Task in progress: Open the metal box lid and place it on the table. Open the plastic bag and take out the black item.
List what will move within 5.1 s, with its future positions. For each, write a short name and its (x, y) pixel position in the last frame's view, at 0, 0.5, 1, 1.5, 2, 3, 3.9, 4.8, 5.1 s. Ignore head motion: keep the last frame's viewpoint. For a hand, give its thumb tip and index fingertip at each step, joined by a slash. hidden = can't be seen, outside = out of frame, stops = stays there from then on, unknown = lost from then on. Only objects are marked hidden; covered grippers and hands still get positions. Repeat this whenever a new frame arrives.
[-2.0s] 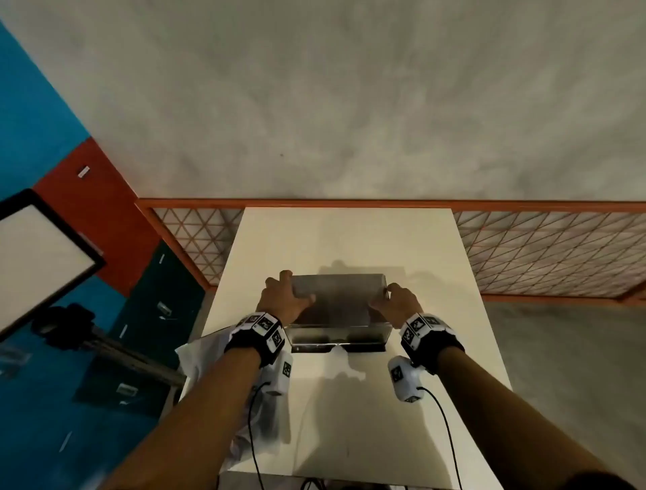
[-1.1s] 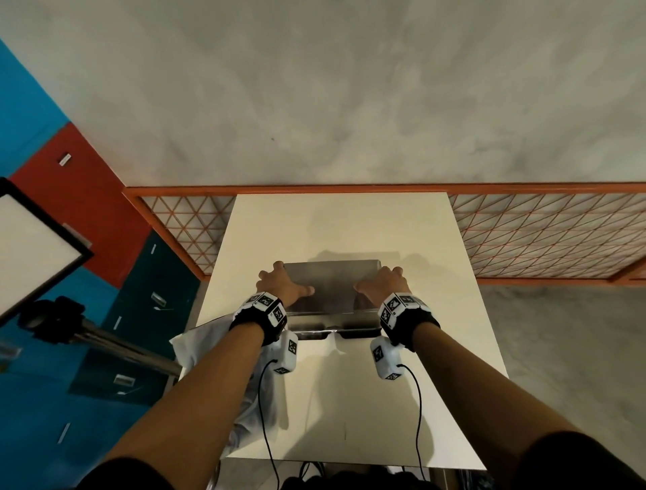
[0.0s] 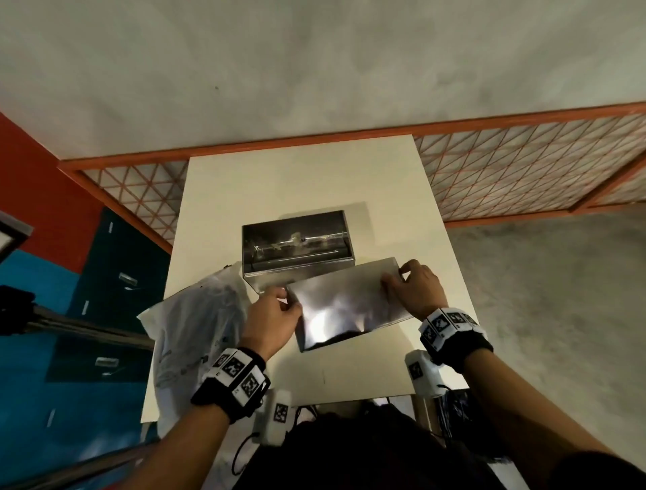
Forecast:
flat metal box lid: (348, 303) (384, 330) (396, 336) (400, 340) stops
translucent plastic zip bag: (197, 341) (197, 341) (197, 341) (197, 341) (197, 341) (197, 341) (200, 342) (201, 322) (224, 318)
bundle of black straws: (200, 338) (200, 338) (200, 338) (200, 338) (200, 338) (200, 338) (203, 347) (210, 331) (228, 329)
left hand: (298, 303)/(289, 297) (351, 331)/(332, 325) (361, 342)/(335, 328) (368, 343)/(341, 331) (371, 345)/(346, 336) (227, 338)/(233, 337) (201, 347)/(177, 356) (196, 329)/(187, 307) (210, 313)/(209, 298)
right hand: (386, 275)/(401, 275) (409, 306)/(431, 306) (417, 317)/(444, 310) (412, 322)/(446, 316) (420, 325)/(451, 319) (288, 342)/(299, 342) (215, 352)/(233, 336) (232, 330)/(227, 307) (237, 305)/(247, 301)

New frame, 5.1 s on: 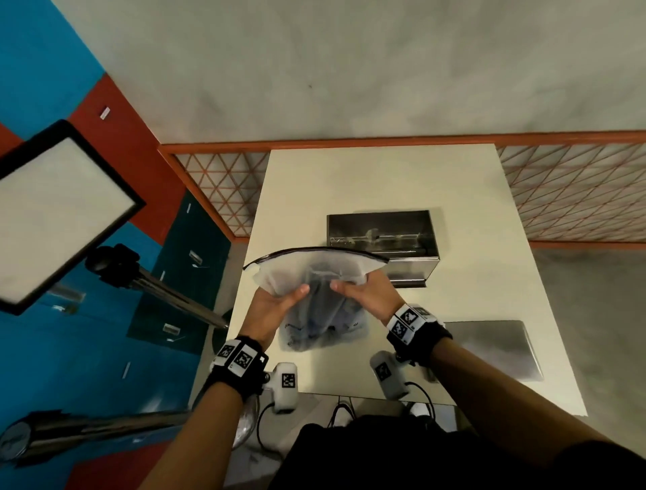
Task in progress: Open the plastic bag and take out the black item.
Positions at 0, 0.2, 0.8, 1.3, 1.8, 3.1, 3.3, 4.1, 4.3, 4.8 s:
translucent plastic zip bag: (318, 296) (320, 294) (330, 288) (342, 287) (333, 289) (351, 285) stops
bundle of black straws: (321, 307) (325, 304) (338, 300) (358, 292) (372, 301) (364, 289) (360, 287) (353, 289) stops
left hand: (308, 289)/(305, 275) (300, 283)/(297, 274) (274, 272)/(275, 266) (359, 240)/(359, 222) (388, 245)/(388, 242) (356, 235)/(353, 238) (344, 235)/(341, 238) (331, 239)/(329, 240) (317, 236)/(315, 238) (314, 240)/(312, 241)
right hand: (331, 285)/(337, 284) (340, 267)/(340, 270) (389, 247)/(387, 258) (386, 248)/(378, 250) (392, 245)/(384, 253) (396, 229)/(393, 237) (397, 229)/(395, 236) (362, 235)/(363, 241) (372, 231)/(374, 239) (330, 235)/(334, 238)

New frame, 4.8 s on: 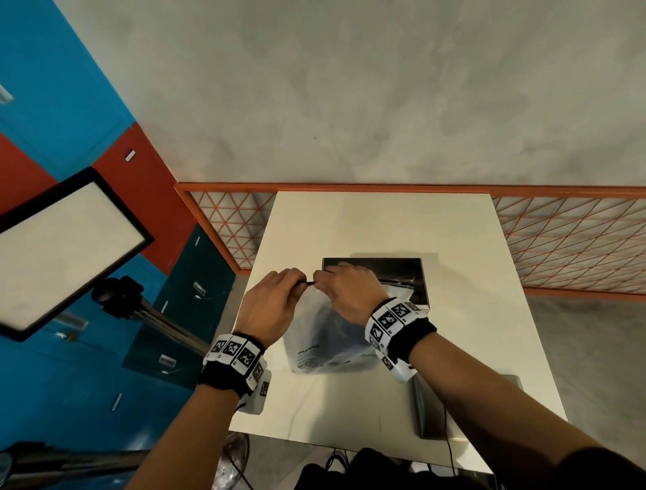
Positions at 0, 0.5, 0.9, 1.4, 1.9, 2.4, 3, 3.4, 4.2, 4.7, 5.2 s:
translucent plastic zip bag: (333, 329) (332, 329) (331, 329) (329, 331) (330, 333) (326, 331) (320, 327) (323, 321) (325, 324) (324, 327) (326, 329)
bundle of black straws: (338, 334) (338, 335) (337, 335) (335, 337) (336, 338) (330, 338) (326, 334) (328, 311) (326, 310) (323, 318) (326, 321)
left hand: (303, 285)/(301, 286) (283, 290)/(283, 294) (276, 292)/(277, 293) (280, 294)/(288, 289) (280, 299)/(284, 294) (269, 292)/(280, 289) (266, 298)/(279, 290) (284, 296)/(293, 263) (285, 306)/(290, 291) (283, 301)/(295, 298) (290, 296)/(300, 299)
right hand: (318, 282)/(322, 284) (321, 282)/(324, 283) (319, 281)/(323, 283) (311, 286)/(313, 283) (312, 288)/(295, 285) (310, 285)/(310, 286) (338, 272)/(357, 285) (358, 277)/(350, 276) (372, 304)/(368, 295) (361, 309)/(367, 305) (344, 295)/(338, 302)

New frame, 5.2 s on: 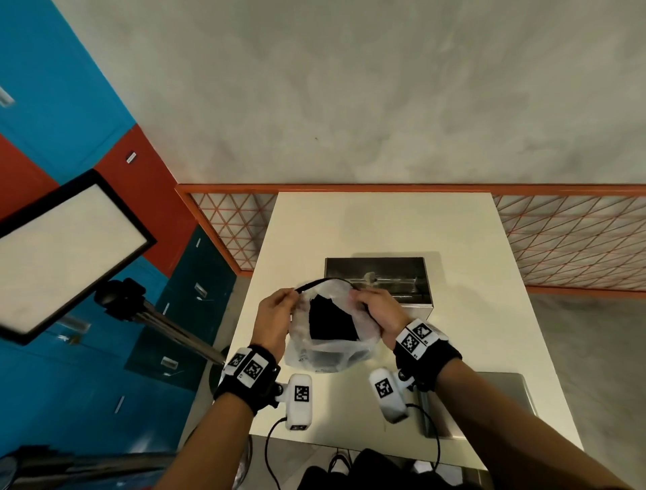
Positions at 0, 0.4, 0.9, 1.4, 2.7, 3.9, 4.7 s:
translucent plastic zip bag: (331, 329) (335, 341) (331, 346) (331, 351) (334, 362) (341, 360) (331, 332)
bundle of black straws: (331, 321) (336, 330) (330, 332) (329, 348) (333, 352) (338, 337) (326, 317)
left hand: (295, 296)/(304, 300) (290, 295)/(302, 310) (312, 304)/(307, 298) (303, 310)/(312, 322) (318, 325)/(317, 330) (331, 340)/(319, 389) (318, 364)/(324, 331)
right hand: (348, 295)/(343, 302) (363, 290)/(361, 302) (346, 332)/(349, 320) (361, 343)/(348, 325) (351, 319)/(346, 329) (351, 318)/(347, 330) (359, 347)/(344, 321)

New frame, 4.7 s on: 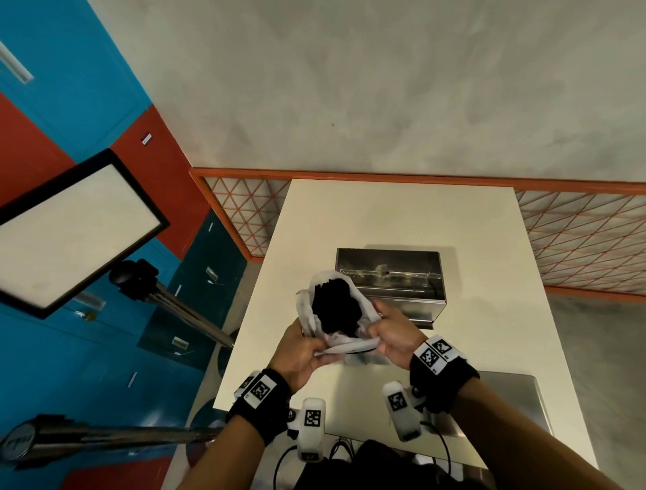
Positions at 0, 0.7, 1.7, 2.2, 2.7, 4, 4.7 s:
translucent plastic zip bag: (340, 323) (340, 333) (346, 354) (343, 350) (345, 348) (348, 342) (348, 340)
bundle of black straws: (336, 308) (339, 322) (347, 351) (344, 336) (348, 328) (344, 329) (339, 329)
left hand: (326, 354)/(333, 322) (322, 320)/(304, 308) (314, 312)/(328, 324) (310, 322)/(307, 316) (339, 375)/(317, 315) (338, 372)/(326, 338) (337, 374)/(320, 318)
right hand: (368, 340)/(354, 313) (364, 345)/(358, 338) (348, 308)/(345, 320) (370, 321)/(360, 325) (365, 333)/(363, 327) (360, 362)/(363, 331) (352, 367)/(352, 332)

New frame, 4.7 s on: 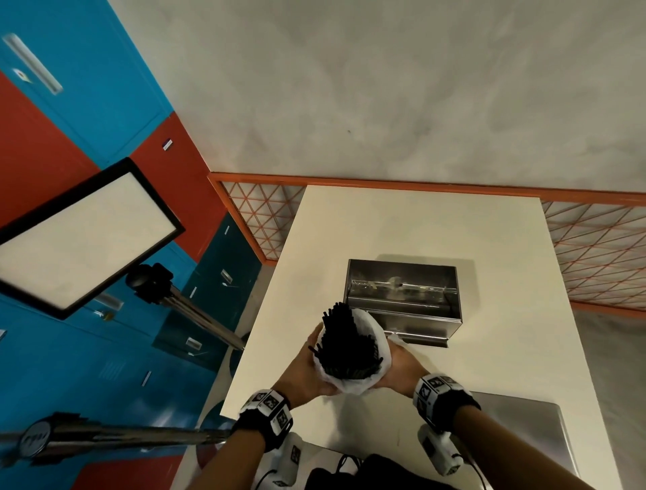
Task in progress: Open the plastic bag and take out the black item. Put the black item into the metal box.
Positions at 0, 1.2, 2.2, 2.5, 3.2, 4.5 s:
translucent plastic zip bag: (356, 356) (419, 271) (427, 289) (431, 284) (411, 272) (413, 273)
bundle of black straws: (347, 343) (382, 260) (397, 283) (406, 285) (405, 280) (409, 283)
left hand: (343, 391)/(328, 330) (397, 291)/(379, 254) (384, 258)/(399, 266) (386, 263)/(398, 272) (373, 258)/(387, 265) (381, 254)/(382, 269)
right hand: (359, 385)/(361, 348) (411, 279)/(404, 248) (400, 287)/(402, 272) (447, 259)/(447, 220) (423, 260)/(430, 243) (438, 249)/(434, 236)

